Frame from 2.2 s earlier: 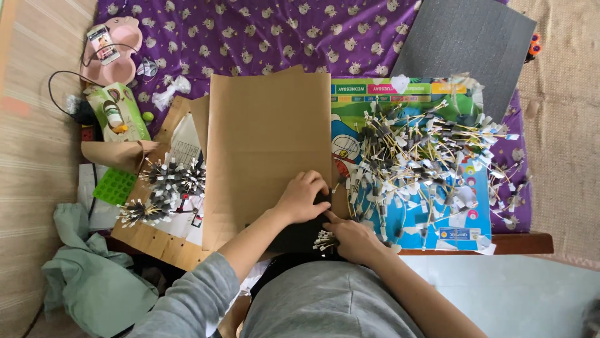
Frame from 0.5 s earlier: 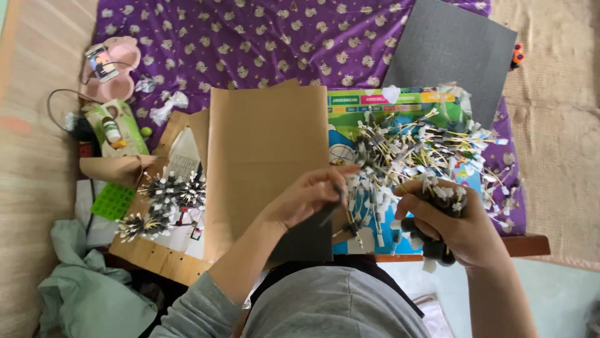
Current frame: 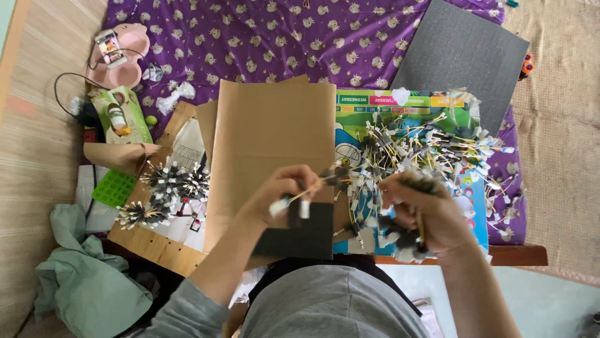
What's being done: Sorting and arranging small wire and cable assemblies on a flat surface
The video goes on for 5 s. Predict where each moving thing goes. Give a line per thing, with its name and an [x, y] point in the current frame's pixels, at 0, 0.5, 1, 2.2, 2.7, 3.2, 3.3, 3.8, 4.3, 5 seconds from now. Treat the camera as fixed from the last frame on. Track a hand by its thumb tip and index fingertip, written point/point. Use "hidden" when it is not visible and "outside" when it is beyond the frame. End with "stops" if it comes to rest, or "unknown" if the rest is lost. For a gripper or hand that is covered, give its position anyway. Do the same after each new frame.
bundle of foam-wrapped cables: [414, 216] [360, 212] [372, 213] [368, 214] [386, 212] [370, 223] [373, 225] [377, 225] [377, 218] [395, 229]
dark foam strip: [294, 213] [280, 197] [261, 179] [289, 196] [256, 180] [315, 172] [321, 173] [345, 188] [343, 189] [340, 195]
short yellow cable with white connectors: hidden hidden hidden hidden [348, 161] [327, 163] [318, 159] [321, 160] [324, 156] [303, 205]
short yellow cable with white connectors: hidden hidden hidden [326, 181] [297, 179] hidden hidden hidden hidden hidden
short yellow cable with white connectors: [305, 192] [309, 175] [289, 163] hidden [291, 168] stops
left hand: [306, 193]/[311, 189] [284, 186]/[286, 183] [251, 166]/[255, 161] [301, 185]/[304, 182] [256, 166]/[256, 164] [317, 188]/[317, 164] [327, 192]/[323, 159] [349, 197]/[345, 189] [344, 185]/[337, 185] [334, 178]/[339, 172]
right hand: [395, 187]/[388, 188] [330, 189]/[331, 194] [360, 178]/[357, 180] [343, 191]/[346, 197] [372, 177]/[369, 179] [347, 195]/[344, 186] [349, 197]/[346, 188] [354, 199]/[352, 193] [347, 201]/[352, 191] [370, 211]/[364, 205]

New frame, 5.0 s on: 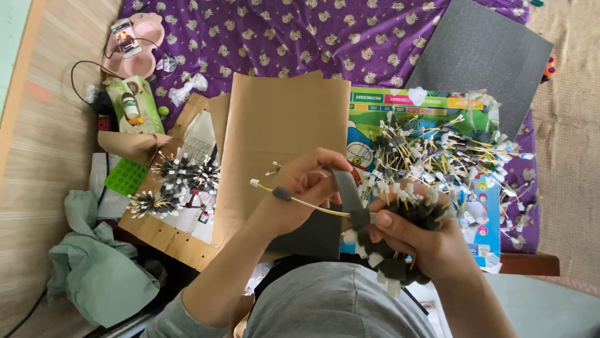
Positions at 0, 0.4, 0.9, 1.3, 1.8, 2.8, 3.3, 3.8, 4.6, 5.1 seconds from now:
bundle of foam-wrapped cables: [405, 235] [403, 240] [418, 221] [409, 229] [412, 230] [398, 231] [391, 226] [362, 208] [345, 240] [353, 240]
dark foam strip: [350, 196] [347, 204] [379, 191] [380, 181] [371, 183] [346, 221] hidden hidden hidden hidden
dark foam strip: hidden hidden hidden hidden hidden hidden hidden hidden [258, 225] [302, 218]
short yellow cable with white connectors: [311, 205] [318, 231] [348, 160] [341, 160] [327, 170] [315, 171] hidden hidden hidden hidden
short yellow cable with white connectors: hidden hidden [299, 175] [299, 175] [299, 175] [299, 175] [299, 175] [324, 178] [294, 201] [282, 198]
left hand: [344, 179]/[350, 173] [329, 181]/[352, 169] [370, 219]/[377, 216] [355, 189]/[371, 182] [366, 212]/[377, 161] [357, 213]/[349, 222] [343, 213]/[341, 216] [319, 171]/[318, 171] [256, 222]/[257, 226] [301, 228]/[294, 187]
right hand: [380, 215]/[374, 208] [371, 226]/[376, 234] [399, 182]/[398, 194] [402, 188]/[400, 196] [388, 197]/[394, 194] [384, 191]/[382, 200] [375, 191]/[377, 202] [341, 197]/[341, 182] [317, 218]/[321, 216] [326, 219]/[328, 209]

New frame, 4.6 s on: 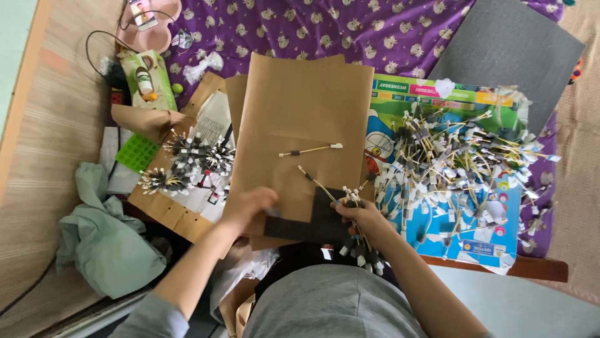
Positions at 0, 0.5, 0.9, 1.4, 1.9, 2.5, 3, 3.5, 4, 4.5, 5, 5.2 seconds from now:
bundle of foam-wrapped cables: [360, 230] [375, 230] [398, 238] [405, 238] [411, 240] [422, 259] [425, 254] [435, 240] [433, 246] [431, 251] [421, 243] [408, 240]
dark foam strip: [273, 209] [327, 203] [367, 202] [374, 199] [372, 201] [367, 207] [384, 205] [403, 203] [395, 197] [390, 213] [388, 240] hidden
short yellow cable with white connectors: [320, 186] [327, 178] [379, 180] [403, 180] [423, 189] [380, 276] [434, 273] [456, 214] [441, 213] [430, 272] [467, 245] [445, 280]
left hand: [271, 206]/[272, 210] [326, 213]/[320, 171] [370, 208]/[351, 180] [377, 205]/[350, 188] [376, 210]/[360, 201] [354, 184]/[366, 176] [372, 194]/[381, 145] [385, 227]/[398, 225] [390, 228]/[394, 168] [392, 236]/[398, 197] [384, 248]/[371, 253] [392, 267]/[363, 269]
right hand: [333, 206]/[336, 205] [349, 206]/[350, 196] [367, 212]/[376, 205] [375, 208]/[382, 203] [385, 214]/[390, 209] [396, 225]/[390, 221] [398, 215]/[405, 222] [426, 193]/[429, 200] [411, 214]/[414, 210] [413, 210]/[409, 216] [411, 201]/[393, 182] [389, 206]/[381, 190]

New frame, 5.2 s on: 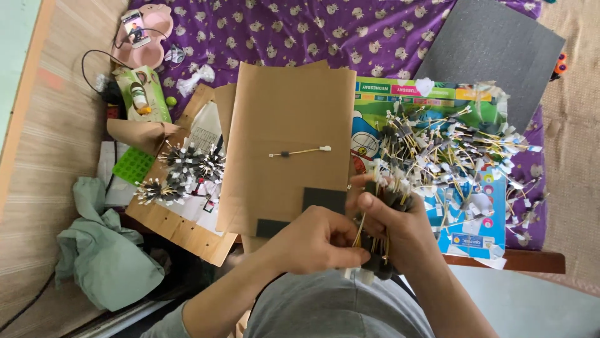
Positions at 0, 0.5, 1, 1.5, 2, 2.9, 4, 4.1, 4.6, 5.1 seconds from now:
bundle of foam-wrapped cables: [382, 228] [382, 215] [359, 216] [350, 231] [349, 229] [388, 236] [397, 242] [397, 242] [402, 259] [407, 260]
dark foam strip: hidden hidden hidden hidden [253, 218] [358, 198] [364, 202] [363, 202] [360, 214] [360, 211]
short yellow cable with white connectors: [300, 151] [311, 147] [319, 173] [303, 192] [302, 194] [328, 167] [339, 176] [339, 177] [319, 218] [337, 240]
left hand: [368, 255]/[339, 258] [311, 154]/[312, 147] [319, 174]/[314, 177] [300, 232]/[298, 220] [245, 205]/[253, 212] [353, 202]/[330, 193] [361, 206]/[327, 199] [364, 205]/[327, 205] [350, 213]/[359, 203] [352, 199]/[365, 164]
right hand: [361, 196]/[356, 183] [372, 179]/[368, 179] [342, 181]/[341, 188] [330, 203]/[330, 199] [330, 201]/[331, 199] [373, 207]/[382, 200] [375, 215]/[387, 213] [370, 218]/[384, 217] [396, 225]/[392, 218] [377, 233]/[387, 226]

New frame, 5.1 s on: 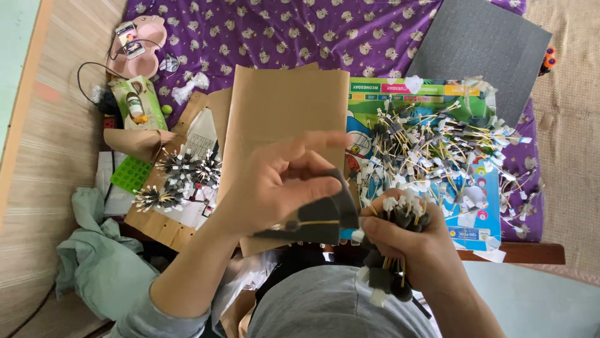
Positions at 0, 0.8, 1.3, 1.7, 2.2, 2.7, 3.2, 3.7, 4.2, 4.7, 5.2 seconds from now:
bundle of foam-wrapped cables: [394, 247] [399, 230] [393, 227] [384, 229] [451, 236] [522, 281] [533, 267] [451, 218] [415, 211] [350, 215] [339, 226]
dark foam strip: [343, 198] [368, 178] [353, 187] [323, 196] hidden hidden hidden hidden hidden hidden hidden
short yellow cable with white connectors: [316, 223] [323, 164] [303, 185] [296, 175] hidden hidden hidden hidden hidden hidden hidden
short yellow cable with white connectors: hidden hidden hidden hidden hidden hidden hidden [317, 143] [331, 120] [302, 147] [299, 200]
left hand: [335, 187]/[346, 153] [359, 210]/[362, 181] [352, 207]/[358, 170] [348, 202]/[344, 194] [401, 229]/[398, 239] [447, 226]/[483, 215] [457, 138]/[455, 140] [294, 154]/[294, 161] [324, 132]/[324, 127] [314, 155]/[309, 148] [292, 214]/[291, 208]
right hand: [365, 222]/[374, 215] [383, 199]/[389, 193] [376, 195]/[379, 190] [366, 187]/[368, 197] [440, 209]/[449, 196] [510, 244]/[504, 244] [530, 227]/[528, 220] [434, 181]/[433, 177] [396, 176]/[395, 175] [330, 186]/[330, 171] [315, 197]/[318, 199]

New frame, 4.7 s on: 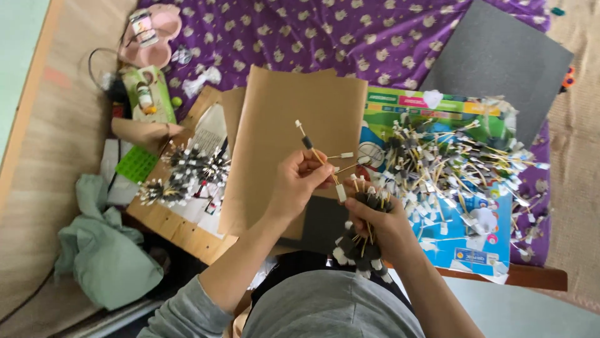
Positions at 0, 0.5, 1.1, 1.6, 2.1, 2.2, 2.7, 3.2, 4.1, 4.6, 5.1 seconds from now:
bundle of foam-wrapped cables: [366, 233] [352, 241] [345, 249] [344, 249] [355, 252] [360, 254] [372, 249] [376, 247] [390, 258] [385, 254] [386, 249]
dark foam strip: hidden hidden hidden hidden [286, 236] [317, 220] [342, 217] [343, 215] [329, 235] [355, 210] [356, 203]
short yellow cable with white connectors: [320, 158] [311, 211] [300, 217] [299, 215] [313, 201] [316, 189] [320, 187] [316, 173] [313, 181] [311, 187] [311, 188]
left hand: [332, 168]/[327, 159] [303, 224]/[302, 217] [295, 261]/[291, 244] [271, 249]/[273, 246] [292, 232]/[285, 188] [319, 229]/[308, 190] [345, 216]/[331, 189] [335, 242]/[339, 231] [343, 240]/[350, 228] [336, 229]/[349, 225] [350, 240]/[354, 182]
right hand: [347, 201]/[347, 185] [329, 209]/[331, 212] [328, 214]/[328, 215] [327, 214]/[328, 215] [343, 214]/[340, 210] [352, 216]/[348, 210] [360, 219]/[363, 214] [370, 211]/[369, 209] [364, 228]/[370, 223] [377, 215]/[377, 213] [370, 224]/[376, 213]

